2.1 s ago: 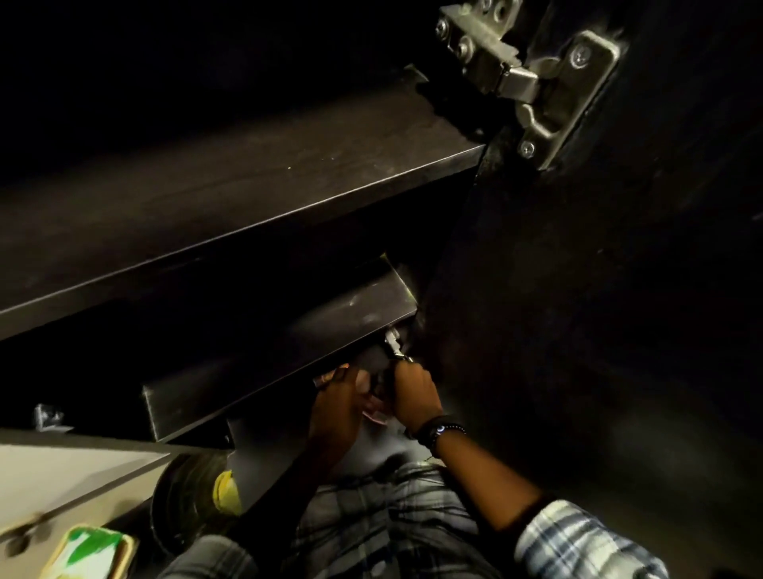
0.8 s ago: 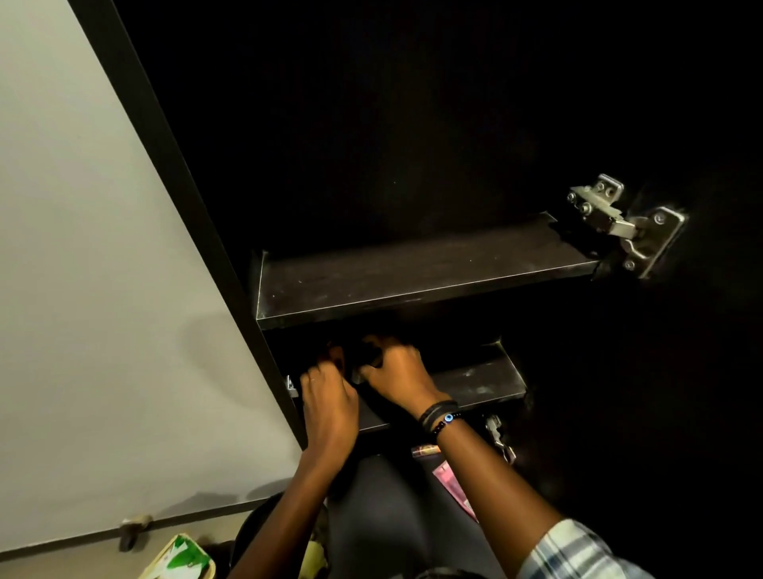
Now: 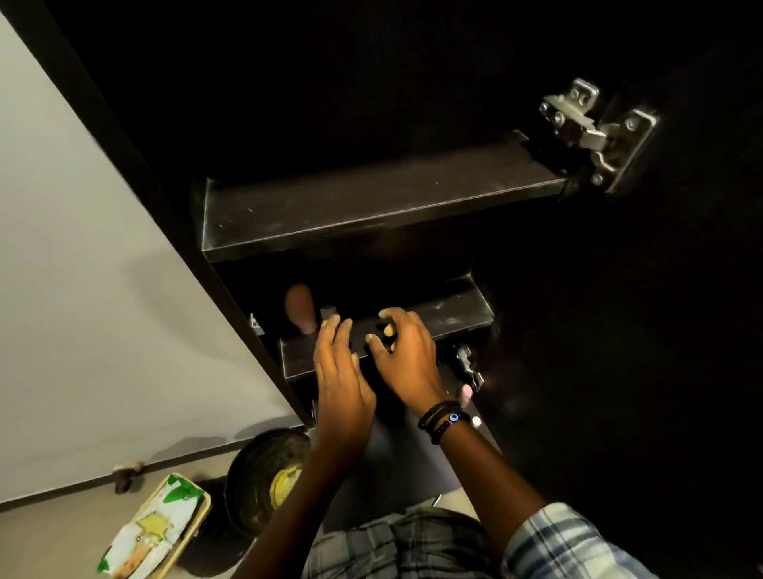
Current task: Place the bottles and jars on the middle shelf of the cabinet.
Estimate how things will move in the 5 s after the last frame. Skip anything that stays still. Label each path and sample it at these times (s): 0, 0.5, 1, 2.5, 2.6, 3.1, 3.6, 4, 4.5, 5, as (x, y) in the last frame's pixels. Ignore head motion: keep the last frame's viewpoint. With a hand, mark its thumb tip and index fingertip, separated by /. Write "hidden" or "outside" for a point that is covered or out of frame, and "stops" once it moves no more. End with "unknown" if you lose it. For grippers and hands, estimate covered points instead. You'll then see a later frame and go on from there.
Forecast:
dark nail polish with tall white cap: (476, 423) (476, 423) (482, 437) (232, 114) (237, 104) (253, 124) (256, 142) (259, 153) stops
small black-capped bottle with blue-white label: hidden hidden (489, 450) (288, 141) (286, 135) (295, 157) stops
left hand: (353, 352)/(346, 317) (442, 425)/(450, 393) (465, 432)/(477, 421) (238, 108)/(232, 53) (234, 97)/(234, 51) (245, 128)/(249, 102) (270, 159)/(252, 97) (391, 343)/(404, 319) (444, 425)/(430, 409) (453, 408)/(415, 413)
right hand: (370, 335)/(379, 314) (484, 427)/(488, 417) (489, 449)/(487, 438) (274, 113)/(284, 108) (272, 106)/(284, 100) (284, 127)/(294, 120) (319, 153)/(331, 137) (450, 339)/(453, 326) (465, 437)/(468, 417) (470, 402)/(460, 382)

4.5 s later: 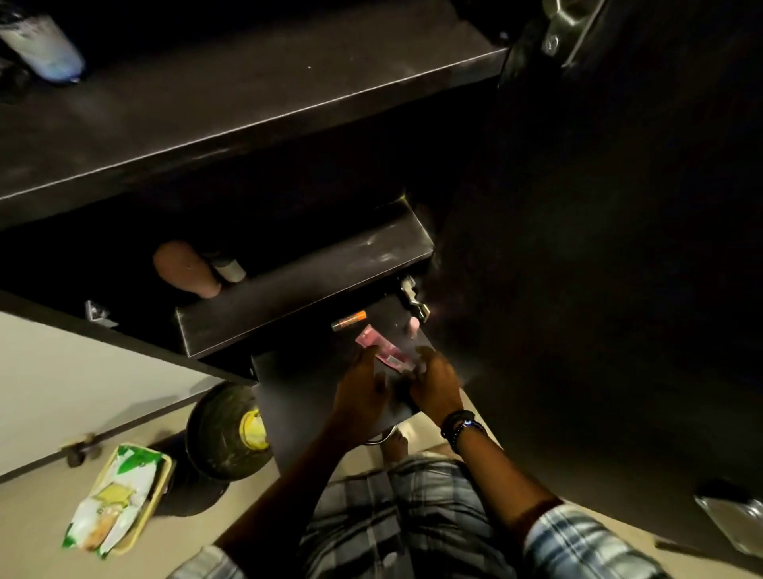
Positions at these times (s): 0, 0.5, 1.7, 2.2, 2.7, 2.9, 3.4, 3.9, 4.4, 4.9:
pink tube with white cap: (384, 350) (378, 344) (296, 270) (261, 284) (258, 287) (278, 279) stops
small pink bottle: (412, 327) hidden (331, 262) (258, 236) (251, 250) stops
lip balm stick with orange cap: (349, 320) (349, 320) (349, 320) (349, 320) (349, 320) (349, 320) (344, 324) (334, 342) (258, 307) outside
left hand: (388, 370)/(374, 353) (400, 344)/(363, 353) (265, 304)/(273, 267) (262, 363)/(268, 311) (263, 333)/(253, 295) (263, 332)/(255, 298) (306, 364)/(299, 333) (289, 377)/(276, 347) (181, 395)/(168, 342) outside
right hand: (412, 375)/(414, 353) (417, 336)/(405, 316) (337, 259)/(339, 240) (274, 240)/(258, 217) (263, 258)/(255, 233) (307, 276)/(307, 271) (357, 340)/(346, 316) (347, 352)/(350, 354) (248, 319)/(245, 312) outside

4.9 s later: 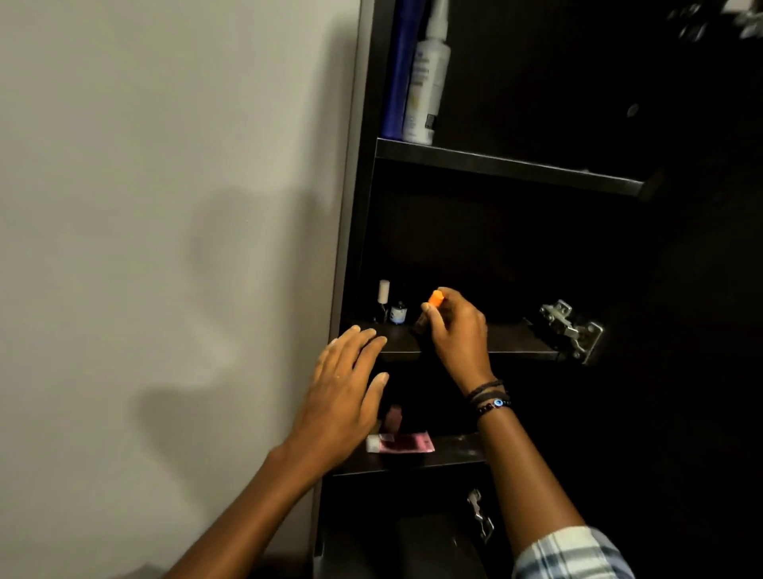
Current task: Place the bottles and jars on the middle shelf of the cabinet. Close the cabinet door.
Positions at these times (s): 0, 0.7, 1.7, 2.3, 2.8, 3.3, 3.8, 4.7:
black cabinet door: (680, 358) (680, 358) (680, 358) (680, 358) outside outside (612, 562) (378, 373)
left hand: (383, 373)/(383, 335) (385, 377)/(387, 345) (402, 389)/(403, 352) outside/(533, 537) outside outside outside (260, 531)/(273, 499)
right hand: (427, 303)/(430, 296) (418, 316)/(423, 310) (440, 339)/(460, 314) outside outside outside outside (318, 538)/(344, 569)

